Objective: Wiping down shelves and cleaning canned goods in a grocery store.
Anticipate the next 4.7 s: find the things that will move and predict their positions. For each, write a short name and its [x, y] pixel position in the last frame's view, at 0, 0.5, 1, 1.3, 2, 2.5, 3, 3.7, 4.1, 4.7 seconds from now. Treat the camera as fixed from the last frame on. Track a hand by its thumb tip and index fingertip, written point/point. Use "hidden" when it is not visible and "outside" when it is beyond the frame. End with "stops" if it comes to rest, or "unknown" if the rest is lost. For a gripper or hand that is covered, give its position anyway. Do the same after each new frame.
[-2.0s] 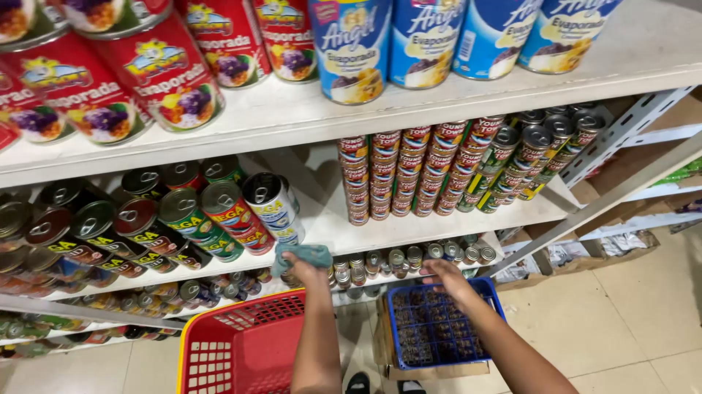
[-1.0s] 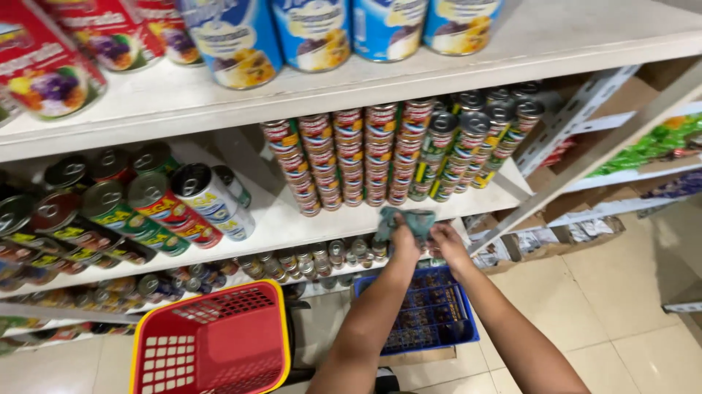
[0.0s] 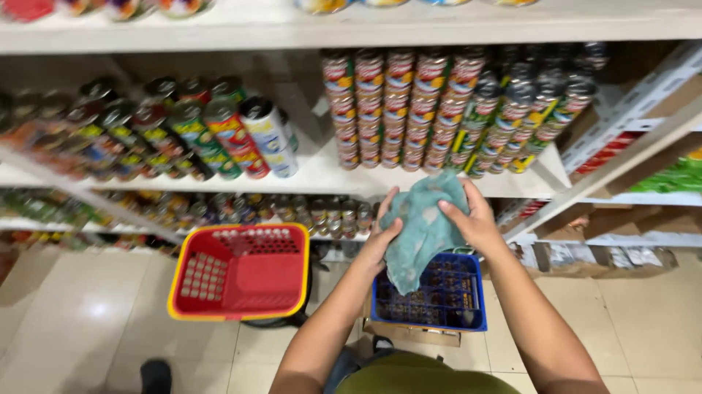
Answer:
teal spotted cleaning cloth: [421, 230] [360, 237] [349, 249] [348, 250] [276, 245] [113, 106] [91, 46] [242, 46] [293, 50] [24, 63]
left hand: [405, 214]/[395, 186] [342, 237]/[340, 207] [320, 244]/[319, 234] [313, 238]/[312, 234] [272, 234]/[288, 221] [110, 121]/[134, 108] [78, 42]/[104, 25] [232, 32]/[235, 22] [287, 35]/[302, 24] outside
right hand: [438, 198]/[445, 181] [379, 222]/[384, 177] [381, 221]/[382, 216] [381, 222]/[377, 202] [259, 273]/[251, 248] [230, 170]/[223, 147] [301, 71]/[282, 17] [314, 89]/[279, 28] [321, 96]/[301, 40] [345, 79]/[344, 21]

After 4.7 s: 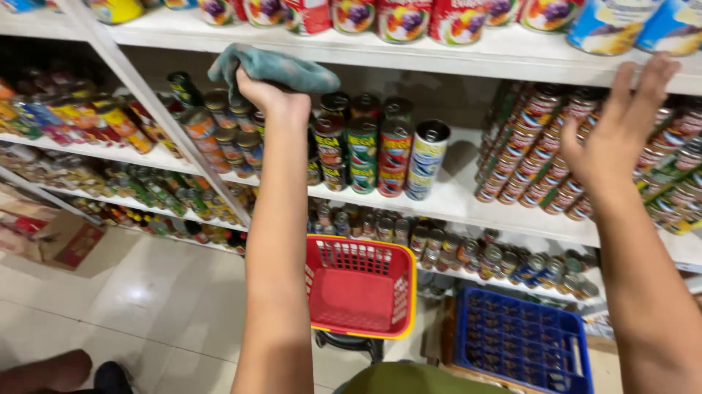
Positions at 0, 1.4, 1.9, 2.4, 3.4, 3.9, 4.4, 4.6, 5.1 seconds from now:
teal spotted cleaning cloth: [271, 69] [448, 70] [573, 90] [453, 311] [185, 184] [159, 102] [128, 3] outside [119, 7]
left hand: [241, 62]/[259, 47] [450, 61]/[444, 64] [614, 77]/[593, 97] [403, 302]/[404, 318] [215, 201]/[167, 195] unknown
right hand: [576, 116]/[628, 63] [577, 130]/[615, 68] [593, 145]/[616, 85] [468, 292]/[461, 281] [189, 256]/[184, 212] [199, 199]/[201, 180] [203, 183]/[208, 170] [184, 161]/[190, 148] [117, 78]/[87, 41]

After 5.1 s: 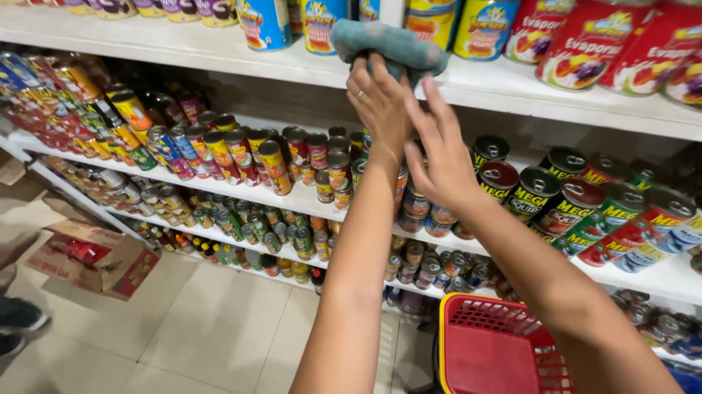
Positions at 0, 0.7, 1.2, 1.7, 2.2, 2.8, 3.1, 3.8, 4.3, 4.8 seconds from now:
teal spotted cleaning cloth: [389, 48] [373, 127] [375, 181] [374, 200] [374, 240] [462, 308] [498, 317] [509, 309] [480, 325] [521, 295]
left hand: [396, 67]/[374, 56] [394, 146]/[376, 141] [389, 195]/[378, 187] [388, 214]/[375, 208] [395, 260]/[377, 244] [448, 280]/[442, 268] [501, 295]/[493, 286] [478, 285]/[479, 273] [497, 295]/[510, 292] [451, 274]/[442, 257]
right hand: [411, 140]/[409, 98] [380, 140]/[385, 130] [384, 188]/[388, 188] [383, 204]/[383, 206] [382, 240]/[384, 236] [488, 278]/[480, 269] [535, 319]/[529, 303] [565, 319]/[550, 303] [506, 303]/[511, 292] [601, 318]/[612, 293]

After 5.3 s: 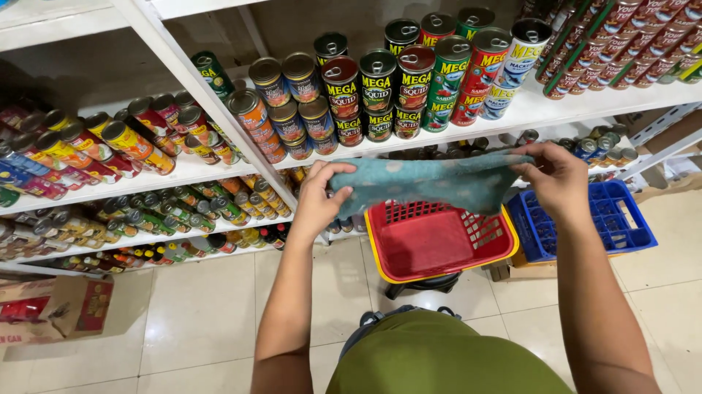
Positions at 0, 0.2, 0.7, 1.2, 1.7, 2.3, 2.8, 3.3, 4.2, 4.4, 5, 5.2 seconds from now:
teal spotted cleaning cloth: [428, 182] [422, 177] [427, 182] [406, 203] [392, 194] outside outside outside outside outside outside outside
left hand: [350, 188]/[353, 169] [348, 181]/[345, 163] [343, 184]/[340, 180] [393, 190]/[386, 183] [392, 186]/[382, 162] outside outside outside outside outside outside outside
right hand: [513, 164]/[515, 153] [514, 158]/[514, 143] [516, 174]/[519, 160] [436, 187]/[437, 170] [383, 232]/[401, 176] outside outside outside unknown

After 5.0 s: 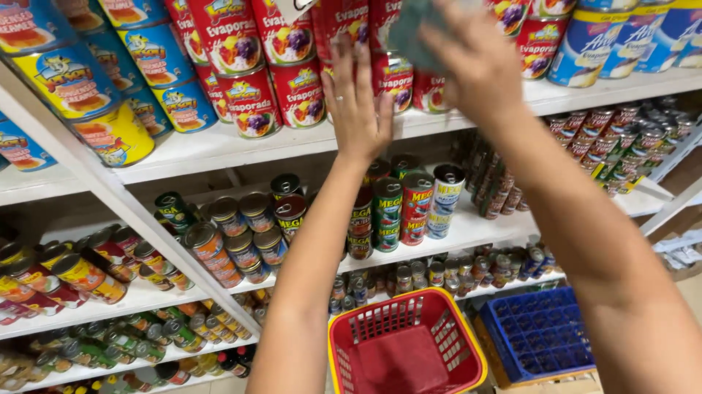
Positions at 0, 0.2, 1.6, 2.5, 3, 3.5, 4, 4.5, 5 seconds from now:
teal spotted cleaning cloth: [426, 33] outside [487, 61] outside [524, 67] outside [444, 92] [436, 130] [217, 151]
left hand: [389, 92]/[363, 51] [403, 90]/[376, 49] [438, 102]/[440, 60] [431, 100]/[436, 62] [437, 100]/[439, 63] [443, 121]/[419, 80] [434, 136]/[421, 87] [427, 178]/[418, 140] [245, 223]/[229, 191]
right hand: [451, 55]/[421, 30] [450, 7]/outside [480, 95]/[457, 74] [516, 43]/outside [517, 97]/[506, 70] [453, 51]/outside [420, 129]/[410, 106] [424, 159]/[415, 139] [234, 186]/[212, 166]

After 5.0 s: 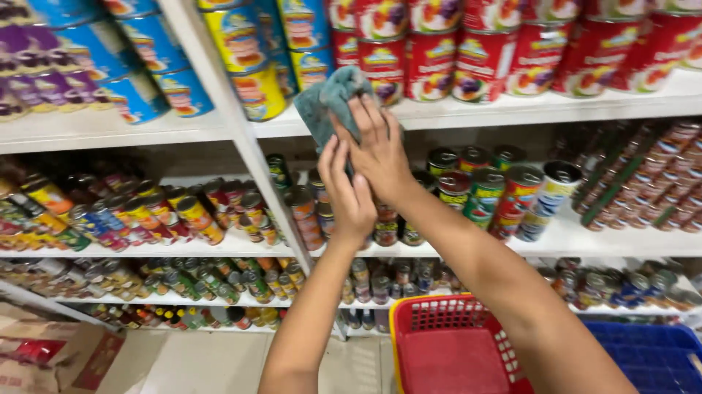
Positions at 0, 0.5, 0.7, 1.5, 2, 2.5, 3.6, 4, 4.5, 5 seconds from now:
teal spotted cleaning cloth: [338, 104] [299, 102] [315, 109] [431, 102] [504, 95] [588, 92] outside outside outside [613, 284]
left hand: [354, 176]/[346, 144] [324, 167]/[291, 130] [318, 151]/[314, 124] [437, 130]/[442, 124] [511, 127]/[518, 122] [605, 124]/[606, 121] outside outside outside [545, 287]/[543, 288]
right hand: [344, 142]/[332, 118] [289, 130]/[283, 106] [326, 130]/[314, 110] [449, 128]/[441, 112] [516, 121]/[514, 110] [602, 118]/[596, 113] outside outside outside [639, 261]/[624, 265]

